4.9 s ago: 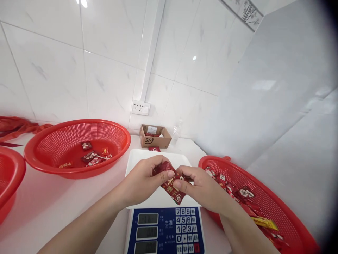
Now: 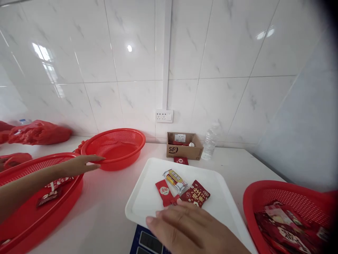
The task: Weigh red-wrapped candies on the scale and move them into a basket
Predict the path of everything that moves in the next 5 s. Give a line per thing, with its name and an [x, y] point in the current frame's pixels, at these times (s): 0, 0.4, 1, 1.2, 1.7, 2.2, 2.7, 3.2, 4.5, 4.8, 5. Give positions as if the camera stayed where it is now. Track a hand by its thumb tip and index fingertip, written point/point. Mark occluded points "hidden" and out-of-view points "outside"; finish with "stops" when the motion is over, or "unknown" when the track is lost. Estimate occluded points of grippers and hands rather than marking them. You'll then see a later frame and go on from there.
dark red packet with gold characters: [196, 195] [196, 195] [196, 195] [196, 195] [196, 195] [196, 195] [196, 195] [196, 195] [196, 195] [196, 195] [187, 181]
flat red packet with round white logo: [164, 190] [164, 190] [169, 190] [170, 190] [145, 175] [128, 165] [117, 157] stops
left hand: [99, 164]/[105, 159] [120, 175]/[125, 160] [175, 210]/[183, 199] [163, 194]/[175, 188] [169, 200]/[178, 194] [138, 153]/[141, 146] [172, 182]/[178, 175] [155, 162]/[156, 151] [178, 187]/[182, 170] unknown

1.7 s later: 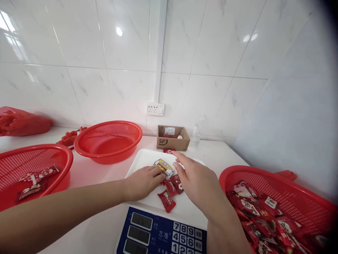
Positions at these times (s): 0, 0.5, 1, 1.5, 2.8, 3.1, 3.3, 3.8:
dark red packet with gold characters: [177, 183] [177, 183] [177, 183] [177, 183] [177, 183] [177, 183] [176, 167] hidden
flat red packet with round white logo: [137, 167] [120, 158] [107, 150] stops
left hand: [159, 186]/[167, 181] [130, 144]/[133, 138] [162, 170]/[168, 164] [146, 153]/[147, 142] [167, 174]/[171, 159] unknown
right hand: [178, 162]/[172, 152] [187, 159]/[179, 149] [181, 159]/[174, 151] [179, 161]/[173, 151] [161, 185]/[154, 167] [159, 196]/[151, 173] [160, 198]/[151, 174] [152, 208]/[142, 185]

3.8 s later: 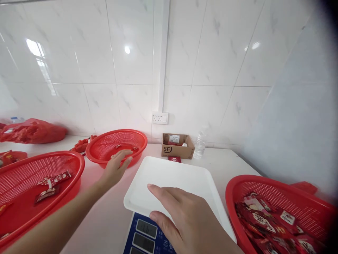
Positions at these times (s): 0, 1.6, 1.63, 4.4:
left hand: [130, 157]/[133, 154] [127, 184]/[133, 186] [128, 184]/[133, 187] [154, 173]/[156, 172]

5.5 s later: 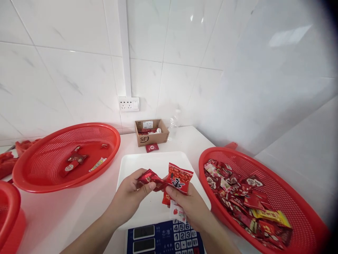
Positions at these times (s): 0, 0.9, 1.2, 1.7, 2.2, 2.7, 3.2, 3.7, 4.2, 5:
large red packet with black character: [178, 179] [167, 190] [164, 189] [157, 184] [168, 171] stops
red packet with pale gold lettering: [150, 178] [151, 187] [151, 186] stops
small white candy packet: [178, 211] [176, 227] [189, 222] [189, 211] [186, 192] [179, 196] [171, 200] stops
dark red packet with black and white picture: hidden hidden hidden hidden hidden hidden [161, 181] [133, 181] [136, 187] [136, 191]
tiny red candy: hidden hidden hidden hidden hidden hidden outside outside outside [174, 180]
orange-red candy with gold lettering: [166, 200] [164, 216] [176, 208] [178, 196] [183, 176] [164, 170] [149, 199] [120, 202] [124, 207] [124, 212]
orange-red candy with gold lettering: hidden hidden [185, 193] [188, 186] [194, 174] [174, 171] [148, 181] [123, 192] [126, 198] hidden
left hand: [158, 181]/[157, 184] [166, 190]/[166, 171] [163, 190]/[160, 189] [159, 176]/[155, 185] [166, 187]/[166, 175] [167, 181]/[166, 167] [156, 177]/[161, 176] [127, 182]/[136, 178] [131, 188]/[139, 184] [133, 192]/[140, 187]
right hand: [167, 186]/[161, 180] [160, 201]/[157, 196] [172, 194]/[169, 192] [176, 183]/[174, 181] [186, 168]/[184, 163] [169, 169]/[164, 162] [183, 178]/[172, 161] outside outside [185, 203]/[180, 187]

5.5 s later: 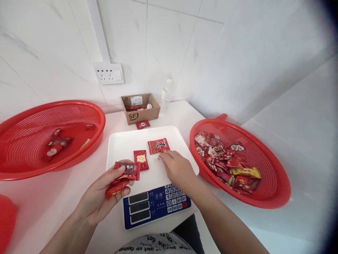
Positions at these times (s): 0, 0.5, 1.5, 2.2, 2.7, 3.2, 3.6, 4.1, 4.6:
dark red packet with black and white picture: [127, 170] [132, 171] [166, 166] [156, 163] stops
orange-red candy with gold lettering: [116, 188] [122, 190] [124, 184] [141, 182] [172, 163] [176, 161] [165, 178] [178, 177] [184, 161]
orange-red candy with gold lettering: hidden hidden [123, 166] [132, 165] [124, 172] [126, 167] [145, 179] [145, 176] [131, 154]
left hand: [126, 169]/[131, 164] [136, 171]/[138, 165] [134, 161]/[137, 161] [141, 159]/[148, 161] [125, 154]/[135, 154] [127, 157]/[135, 156] [159, 176]/[158, 184] [156, 177]/[156, 165] [134, 152]/[138, 153]
right hand: [164, 159]/[158, 158] [163, 158]/[158, 152] [163, 167]/[163, 168] [139, 197]/[136, 173] [174, 164]/[170, 161] [178, 161]/[176, 158] [162, 179]/[159, 172] [169, 172]/[177, 185] [177, 158]/[178, 163]

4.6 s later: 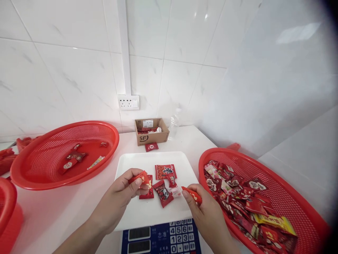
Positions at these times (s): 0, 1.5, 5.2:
small white candy packet: [176, 192] [171, 194] [134, 183]
dark red packet with black and white picture: [163, 193] [150, 194] [147, 174]
orange-red candy with gold lettering: [192, 195] hidden [169, 176]
orange-red candy with gold lettering: [139, 179] [148, 171] [139, 193]
left hand: [143, 178]/[145, 179] [150, 203]/[158, 183] [109, 207]/[110, 183]
right hand: [184, 189]/[185, 195] [180, 194]/[168, 181] [180, 213]/[177, 198]

